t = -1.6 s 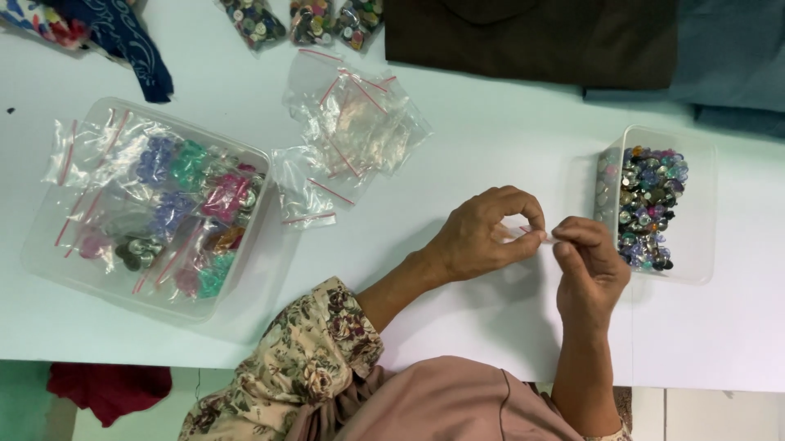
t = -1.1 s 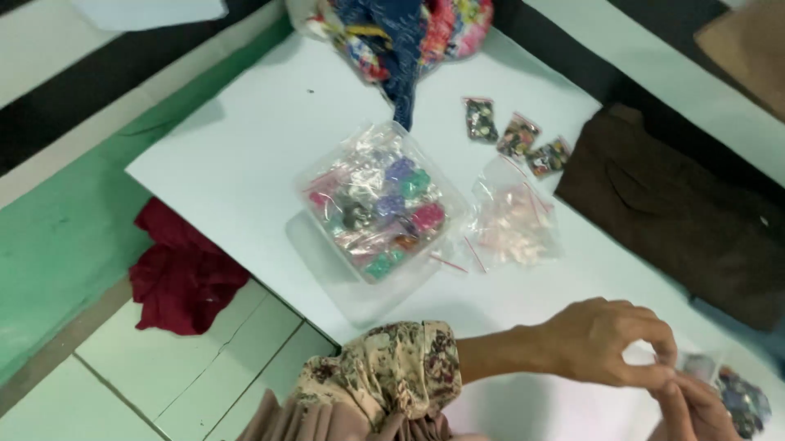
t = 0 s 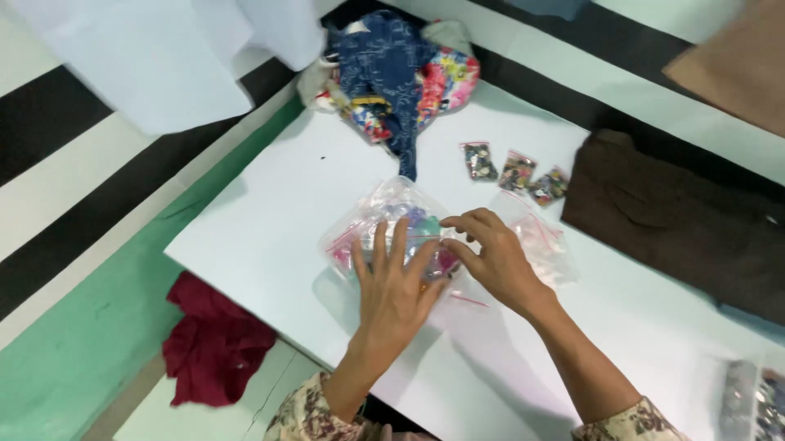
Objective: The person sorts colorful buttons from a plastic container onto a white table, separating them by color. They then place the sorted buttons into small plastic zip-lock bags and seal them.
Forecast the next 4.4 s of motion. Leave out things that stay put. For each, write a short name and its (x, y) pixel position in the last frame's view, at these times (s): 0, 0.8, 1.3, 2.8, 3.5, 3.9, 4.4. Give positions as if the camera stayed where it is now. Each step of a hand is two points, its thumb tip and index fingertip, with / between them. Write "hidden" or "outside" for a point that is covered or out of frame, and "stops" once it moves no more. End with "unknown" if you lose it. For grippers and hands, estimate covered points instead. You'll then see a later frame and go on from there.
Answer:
zip bag of pale lavender buttons: (423, 254) (398, 245) stops
left hand: (446, 277)/(434, 243) outside (781, 407)/(772, 400) outside outside outside outside
right hand: (447, 243)/(441, 223) outside outside outside outside outside outside

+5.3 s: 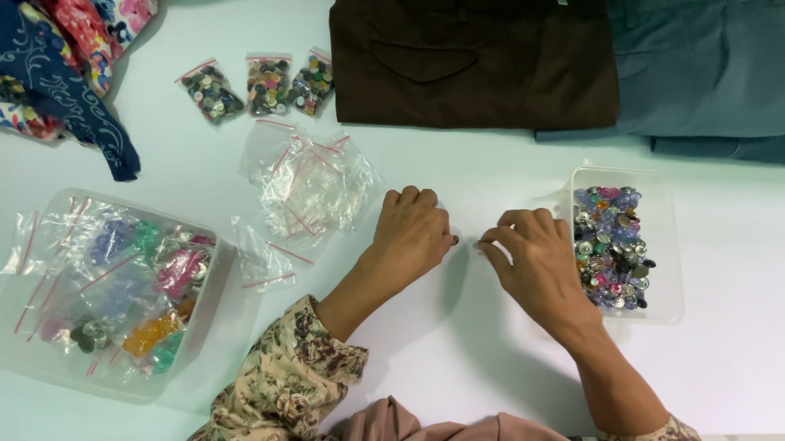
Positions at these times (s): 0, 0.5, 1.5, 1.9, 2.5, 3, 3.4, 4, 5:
silver metal button: (477, 245) (455, 228) stops
dark silver button: hidden hidden hidden hidden hidden (624, 233) (569, 239) (443, 255) (444, 241)
bronze-toned metal button: hidden hidden hidden hidden hidden hidden (610, 240) (455, 252) (461, 252)
left hand: (443, 238)/(436, 240) (516, 238)/(517, 241) (651, 263)/(676, 231) (645, 239)/(657, 236) (641, 235)/(646, 229) (631, 232)/(639, 226) (576, 244)/(582, 236) (436, 257)/(440, 250) (560, 280)/(565, 271)
right hand: (485, 246)/(488, 241) (596, 229)/(599, 216) (663, 250)/(653, 241) (669, 239)/(666, 229) (657, 264)/(650, 244) (622, 241)/(625, 240) (623, 247)/(628, 239) (467, 261)/(459, 255) (602, 286)/(604, 270)

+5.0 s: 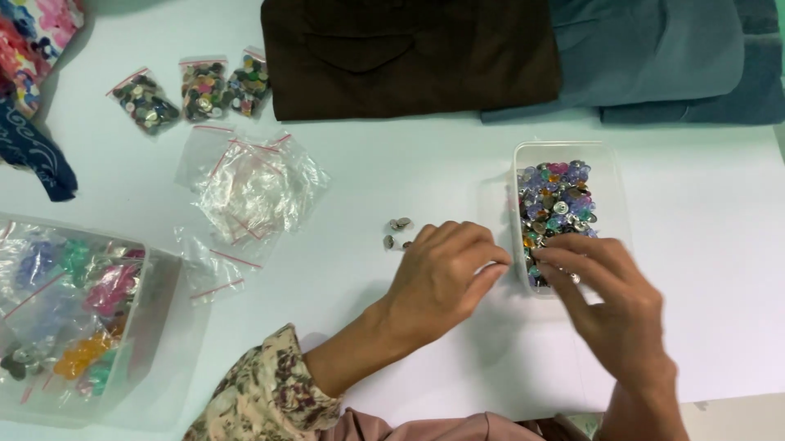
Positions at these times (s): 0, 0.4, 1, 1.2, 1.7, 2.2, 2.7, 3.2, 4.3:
silver metal button: hidden hidden hidden hidden hidden (448, 305) (404, 275) (394, 272) hidden
silver metal button: hidden hidden hidden hidden (612, 256) (498, 298) (412, 275) (409, 276) hidden
left hand: (500, 270)/(504, 260) (537, 290)/(550, 287) (545, 267)/(555, 278) (554, 263)/(561, 271) (591, 265)/(587, 262) (448, 303)/(448, 304) (395, 277)/(391, 276) (397, 276)/(389, 261) (545, 201)/(564, 187)
right hand: (543, 271)/(542, 255) (596, 273)/(588, 257) (606, 253)/(605, 240) (620, 261)/(625, 239) (617, 264)/(632, 257) (508, 310)/(508, 305) (416, 282)/(415, 276) (415, 281)/(409, 273) (625, 207)/(593, 215)

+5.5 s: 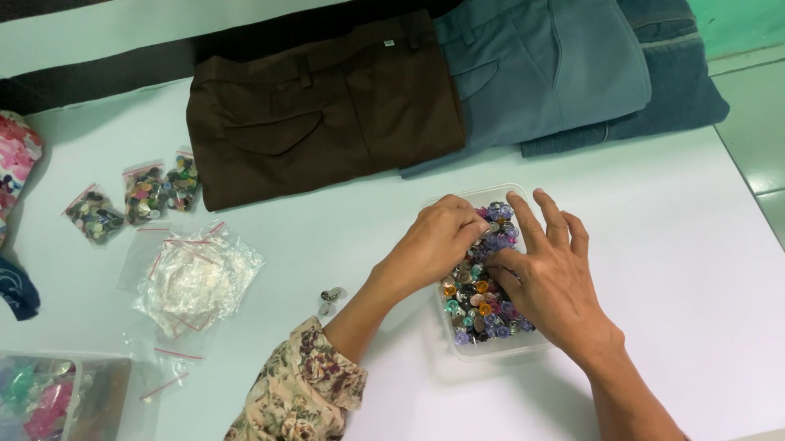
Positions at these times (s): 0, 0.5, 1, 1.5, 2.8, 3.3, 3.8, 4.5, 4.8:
dark silver button: hidden hidden (479, 260) (332, 396) hidden (340, 374) stops
gray metal button: hidden hidden hidden hidden hidden hidden (439, 308) (332, 411) (320, 414)
shiny metal button: hidden hidden hidden hidden hidden hidden (486, 286) (347, 401) (341, 411)
left hand: (483, 222)/(484, 236) (488, 222)/(494, 234) (473, 264)/(486, 265) (320, 399)/(337, 396) (381, 321)/(395, 312) (464, 292)/(465, 289) (433, 307)/(438, 304) (336, 409)/(334, 408) (278, 387)/(281, 373)
right hand: (493, 263)/(494, 265) (492, 254)/(485, 246) (500, 261)/(499, 254) (381, 404)/(372, 398) (417, 330)/(410, 324) (498, 301)/(493, 290) (489, 295)/(492, 281) (345, 411)/(340, 400) (302, 394)/(291, 382)

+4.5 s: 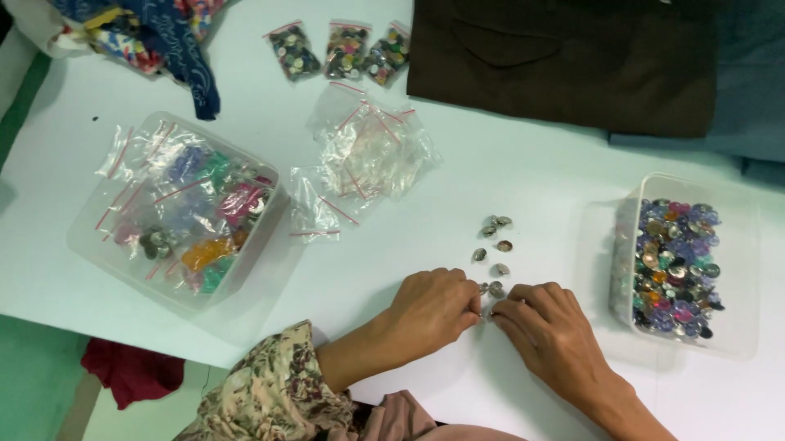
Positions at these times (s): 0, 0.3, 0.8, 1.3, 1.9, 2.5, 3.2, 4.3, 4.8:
clear zip bag with red seal: hidden hidden (392, 136) (418, 118) (473, 248) (472, 263) (461, 282) stops
left hand: (476, 316)/(472, 315) (441, 273)/(438, 263) (395, 220)/(394, 219) (423, 243)/(419, 240) (481, 252)/(485, 249) (473, 265)/(460, 264) (466, 316)/(501, 251) (461, 307)/(480, 260) (460, 309)/(478, 266)
right hand: (498, 319)/(497, 308) (475, 286)/(470, 271) (382, 155)/(397, 128) (436, 135)/(436, 129) (511, 251)/(511, 237) (488, 275)/(496, 262) (477, 301)/(480, 302) (496, 321)/(498, 308) (475, 324)/(472, 308)

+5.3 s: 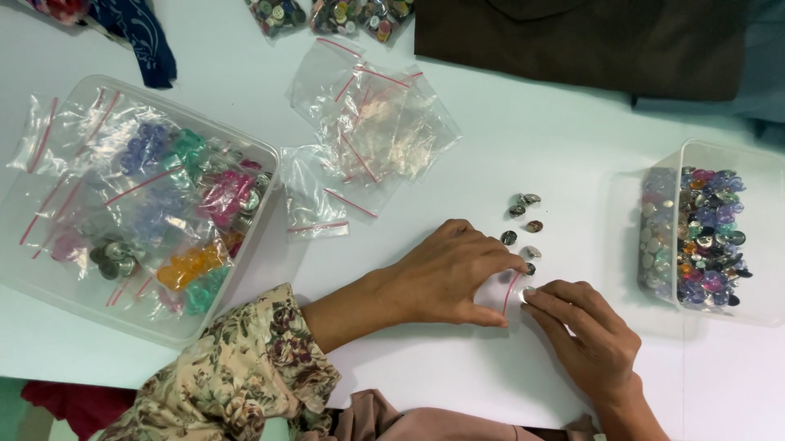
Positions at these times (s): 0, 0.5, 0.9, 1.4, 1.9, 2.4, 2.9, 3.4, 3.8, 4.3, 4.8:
clear zip bag with red seal: (499, 294) (500, 284) (494, 257) (491, 249) (483, 233) (482, 229) (487, 236) stops
silver metal button: (531, 198) (531, 198) (531, 198) (531, 198) (531, 198) (531, 198) (531, 198) (531, 198) (530, 197) (542, 218) hidden
left hand: (503, 326)/(519, 274) (502, 314)/(521, 262) (503, 291)/(520, 235) (506, 286)/(522, 225) (504, 267)/(510, 206) (507, 259)/(507, 193) (508, 271)/(513, 208) stops
right hand: (530, 306)/(534, 294) (536, 286)/(538, 268) (515, 289)/(510, 275) (553, 264)/(559, 258) (556, 238)/(555, 224) (510, 252)/(512, 244) (540, 248)/(541, 231) (555, 213)/(554, 197) (536, 205)/(531, 190) (546, 224)/(549, 210) (549, 229)/(552, 203)

